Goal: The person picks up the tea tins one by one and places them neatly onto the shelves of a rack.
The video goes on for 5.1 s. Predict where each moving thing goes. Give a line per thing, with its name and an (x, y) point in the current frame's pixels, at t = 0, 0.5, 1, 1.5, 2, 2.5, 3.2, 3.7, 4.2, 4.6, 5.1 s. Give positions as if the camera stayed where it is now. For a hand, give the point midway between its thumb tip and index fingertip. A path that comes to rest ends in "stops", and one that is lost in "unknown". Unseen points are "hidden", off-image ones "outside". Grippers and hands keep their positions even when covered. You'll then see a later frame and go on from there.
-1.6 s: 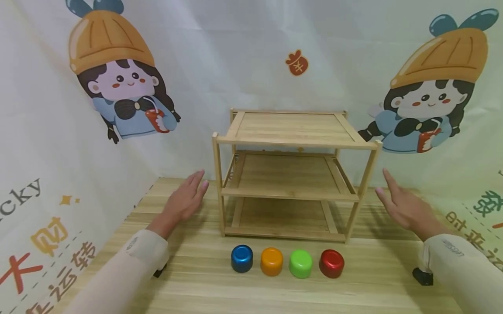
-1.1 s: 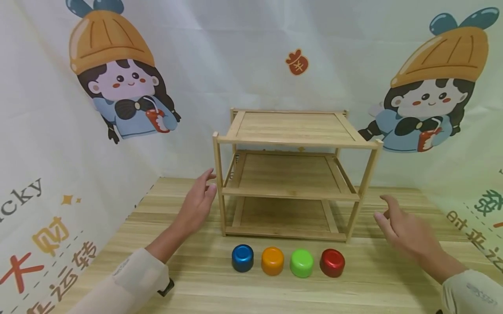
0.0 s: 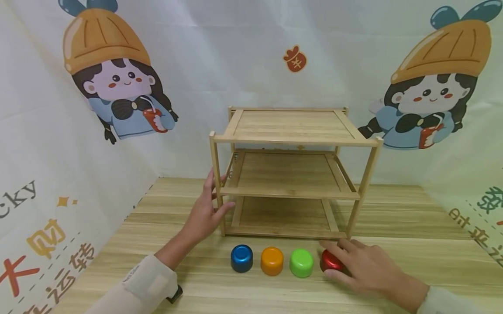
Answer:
red tea tin: (332, 263) (332, 263) (332, 264) (335, 259) (339, 251) (341, 242) (347, 221) (352, 199) (353, 173) (353, 152) (352, 132)
right hand: (311, 251) (310, 253) (310, 254) (313, 250) (316, 242) (318, 235) (322, 215) (327, 196) (328, 171) (328, 152) (327, 132)

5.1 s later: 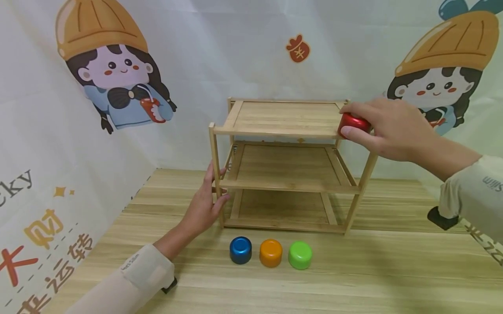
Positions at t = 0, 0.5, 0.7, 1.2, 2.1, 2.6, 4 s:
red tea tin: (354, 126) (353, 115) (350, 115) (346, 119) stops
right hand: (330, 126) (329, 115) (326, 115) (323, 119) (323, 120) (325, 115) (343, 139)

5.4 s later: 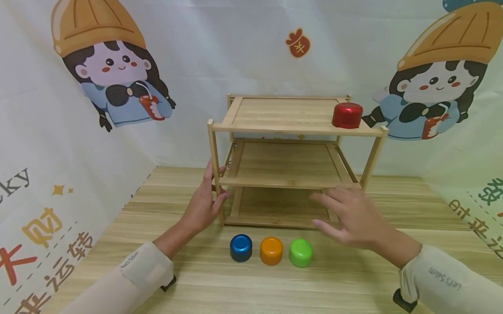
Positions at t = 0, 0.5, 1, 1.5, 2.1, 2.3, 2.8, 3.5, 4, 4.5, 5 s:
green tea tin: (301, 253) (301, 253) (301, 253) (300, 253) (301, 252) (301, 253) (301, 254) (300, 254) (302, 254) (307, 249) (311, 241)
right hand: (301, 206) (293, 222) (286, 234) (285, 241) (285, 243) (284, 244) (283, 246) (283, 244) (285, 245) (290, 238) (293, 230)

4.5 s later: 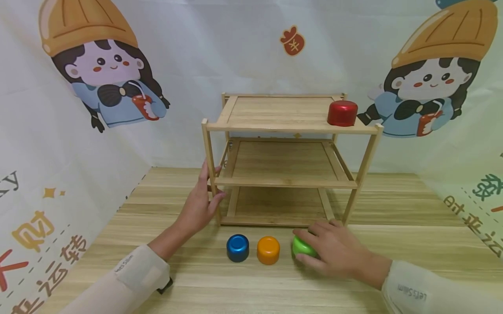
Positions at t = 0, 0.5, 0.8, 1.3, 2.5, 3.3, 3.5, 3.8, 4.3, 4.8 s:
green tea tin: (304, 248) (308, 240) (308, 234) (306, 223) (318, 174) (314, 142) (312, 133) (312, 117) (312, 105) (309, 105)
right hand: (286, 237) (289, 230) (289, 225) (288, 216) (297, 172) (293, 143) (290, 133) (291, 119) (291, 108) (288, 106)

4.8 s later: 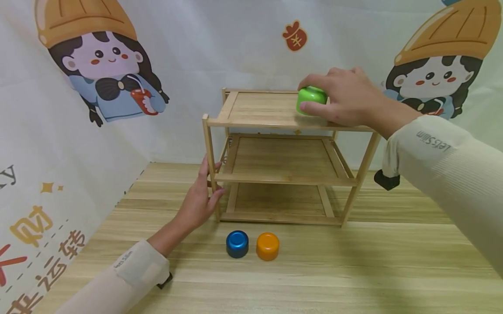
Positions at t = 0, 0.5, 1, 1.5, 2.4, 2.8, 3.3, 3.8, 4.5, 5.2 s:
right hand: (290, 103) (289, 107) (291, 109) (292, 110) (313, 82) (311, 100) (293, 148) (276, 177) (260, 221) (255, 233)

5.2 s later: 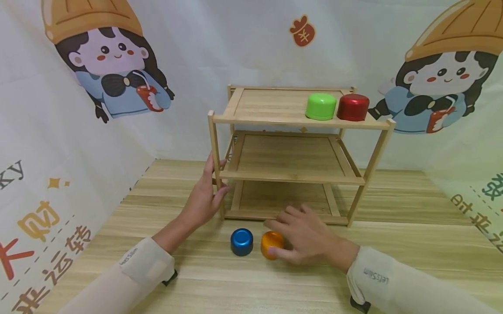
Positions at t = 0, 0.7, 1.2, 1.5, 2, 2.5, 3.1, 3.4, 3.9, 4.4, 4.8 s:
orange tea tin: (272, 245) (272, 246) (271, 246) (271, 246) (273, 247) (277, 246) (277, 238) (278, 228) (279, 203) (285, 176) (288, 160)
right hand: (260, 231) (258, 239) (257, 240) (256, 241) (258, 241) (263, 239) (261, 230) (262, 221) (263, 200) (267, 175) (269, 162)

